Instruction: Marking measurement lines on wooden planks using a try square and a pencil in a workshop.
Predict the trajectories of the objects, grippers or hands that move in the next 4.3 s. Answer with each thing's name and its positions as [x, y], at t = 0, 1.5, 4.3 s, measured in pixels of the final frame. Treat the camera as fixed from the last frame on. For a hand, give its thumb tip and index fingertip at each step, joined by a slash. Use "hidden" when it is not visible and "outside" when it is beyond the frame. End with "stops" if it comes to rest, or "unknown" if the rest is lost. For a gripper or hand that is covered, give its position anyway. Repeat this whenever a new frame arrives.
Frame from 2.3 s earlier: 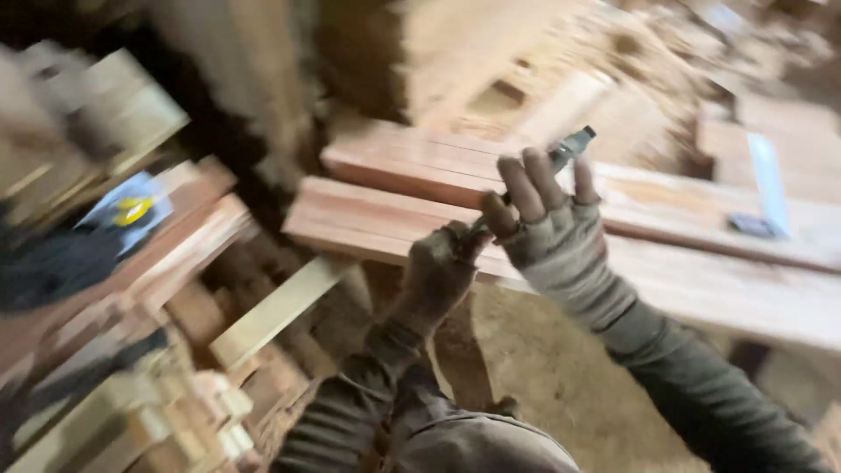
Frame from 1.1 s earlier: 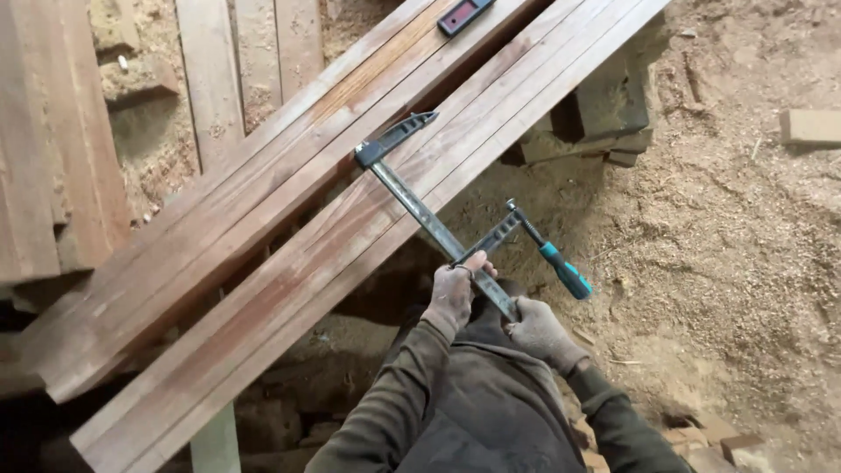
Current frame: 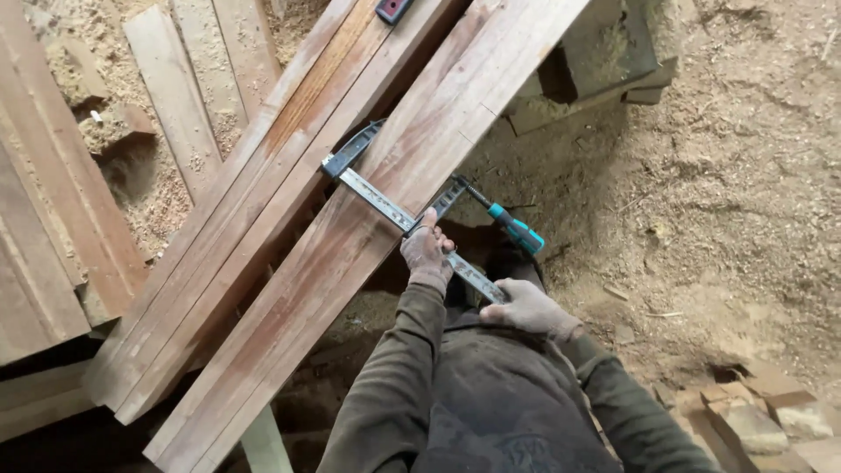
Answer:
metal bar clamp with teal handle: [410, 226] [415, 237] [382, 220]
left hand: [433, 210]/[430, 229] [432, 214]/[430, 233] [370, 380]/[376, 379]
right hand: [489, 309]/[493, 291] [507, 249]/[508, 239] unknown

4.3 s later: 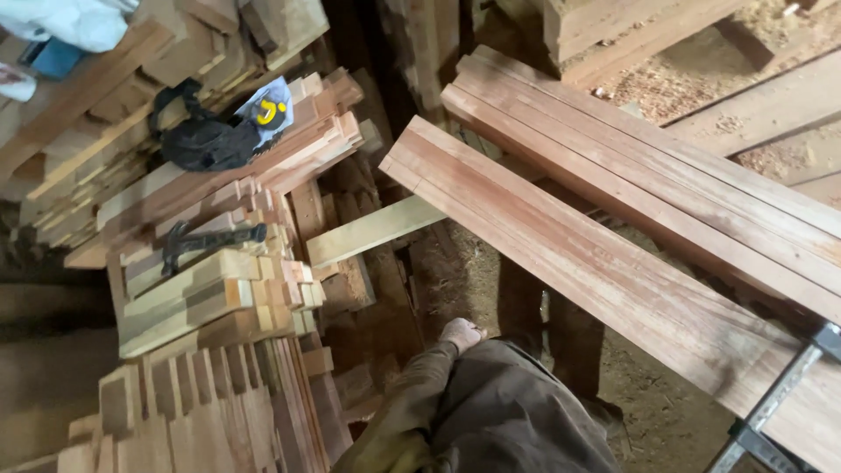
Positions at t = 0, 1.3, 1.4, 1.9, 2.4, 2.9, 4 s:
left hand: [486, 330]/[479, 330] outside outside outside outside outside outside

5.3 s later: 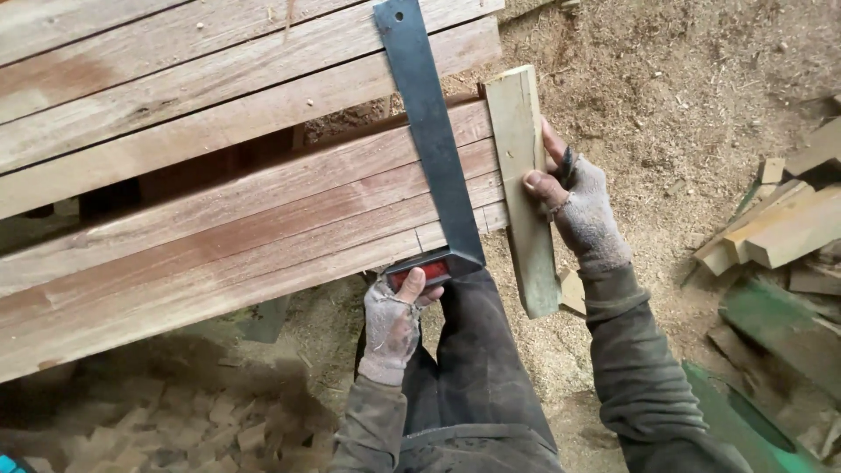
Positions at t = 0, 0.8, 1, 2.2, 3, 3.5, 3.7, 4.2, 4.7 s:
blue and black marking pen: [566, 164] [564, 161] [570, 155] [574, 144] outside outside outside [478, 398] [439, 321]
steel try square with red and black handle: [440, 164] [470, 160] [466, 153] [474, 146] [121, 403] outside [385, 430] [454, 265] [368, 189]
pale wooden block with a slot: [523, 191] [526, 188] [528, 188] [523, 182] [115, 73] [115, 73] [115, 73] [115, 73] [45, 21]
left hand: [419, 272]/[416, 268] [440, 261]/[435, 261] [441, 264]/[438, 272] [447, 259]/[445, 258] outside/[188, 450] outside outside/[357, 463] [370, 311]/[377, 276] [80, 94]/outside
right hand: [527, 170]/[542, 121] [529, 170]/[543, 120] [528, 171]/[542, 118] [522, 174]/[544, 114] [128, 279]/outside outside outside/[468, 463] [434, 323]/[430, 322] [397, 277]/[394, 274]

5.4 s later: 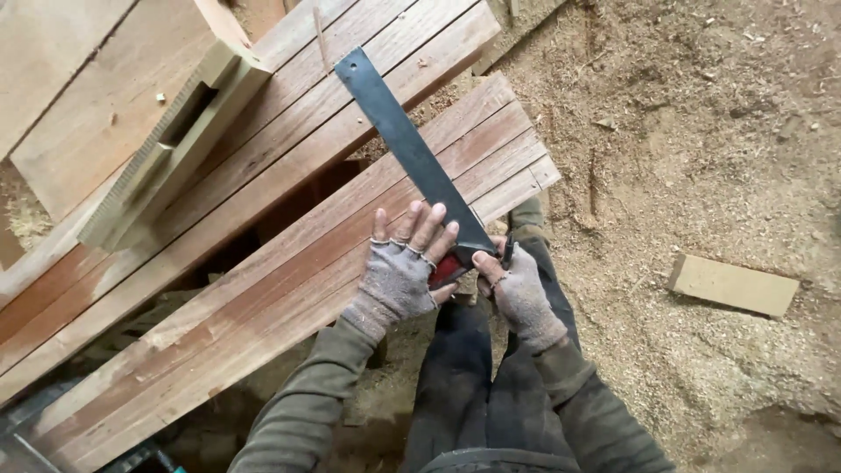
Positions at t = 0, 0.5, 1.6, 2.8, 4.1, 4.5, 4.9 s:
blue and black marking pen: [507, 252] [520, 248] [570, 276] [483, 176] [498, 188] [506, 201] [499, 196]
right hand: [476, 249]/[474, 244] [488, 238]/[480, 231] [541, 249]/[530, 247] [455, 156]/[452, 128] [467, 165]/[453, 145] [458, 169]/[463, 163] [442, 178]/[453, 167]

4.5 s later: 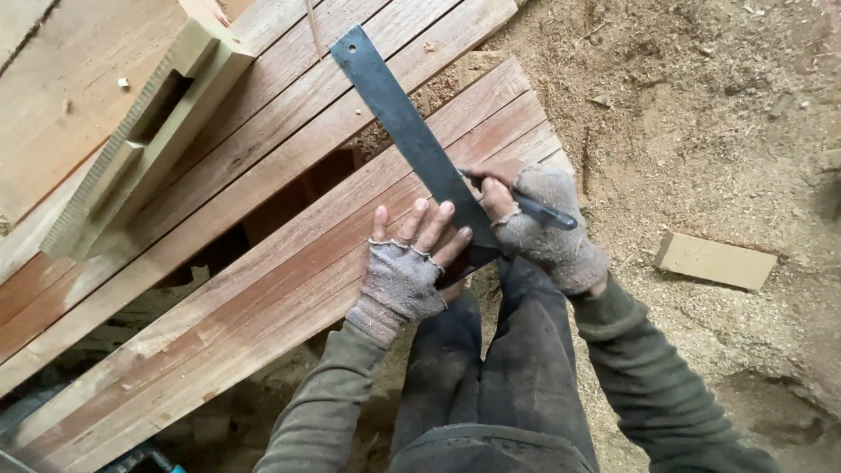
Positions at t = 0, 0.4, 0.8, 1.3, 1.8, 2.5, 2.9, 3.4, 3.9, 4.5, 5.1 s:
blue and black marking pen: [520, 201] [511, 194] [513, 201] [528, 224] [507, 196] [690, 234] [637, 141] [617, 141] [602, 119] [617, 102] [605, 119]
steel try square with red and black handle: [420, 151] [418, 149] [420, 148] [418, 145] [419, 150] [427, 162] [425, 168] [423, 169] [413, 169] stops
left hand: [462, 279]/[473, 230] [458, 281]/[473, 229] [458, 282]/[473, 230] [461, 276]/[474, 229] [457, 280]/[471, 231] [471, 276]/[484, 228] [482, 271]/[480, 230] [485, 265]/[484, 222] [480, 264]/[479, 220] [482, 260]/[480, 216] [484, 254]/[483, 210]
right hand: [470, 167]/[472, 158] [450, 175]/[461, 162] [462, 191]/[466, 173] [483, 222]/[477, 200] [499, 232]/[483, 218] [644, 212]/[636, 200] [610, 128]/[588, 138] [593, 132]/[576, 146] [574, 104]/[559, 113] [589, 88]/[571, 101] [573, 107]/[559, 122]

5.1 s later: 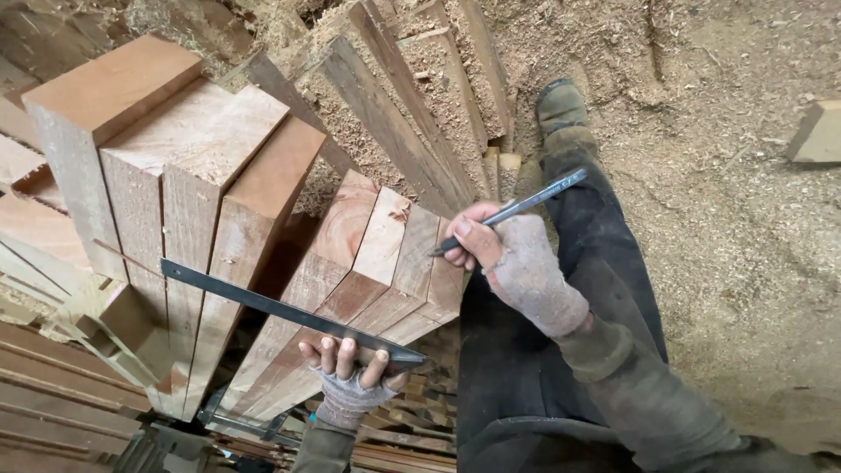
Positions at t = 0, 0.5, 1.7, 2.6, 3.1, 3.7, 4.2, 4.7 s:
blue and black marking pen: [510, 212] [499, 206] [460, 181] [594, 231] [463, 320] [514, 299] [507, 316] [596, 441]
steel try square with red and black handle: [305, 319] [303, 320] [305, 320] [313, 311] [330, 285] [355, 258] [349, 280] [350, 271]
left hand: [409, 370]/[385, 347] [408, 368]/[385, 347] [403, 370]/[385, 347] [409, 373]/[389, 349] [411, 368]/[396, 353] [451, 353]/[436, 334] [453, 368]/[434, 343] [451, 359]/[435, 338]
right hand: [453, 220]/[445, 234] [445, 214]/[436, 227] [411, 199]/[404, 217] [543, 236]/[518, 241] [434, 345]/[435, 321] [470, 313]/[468, 295] [483, 328]/[477, 320] [547, 400]/[525, 357]

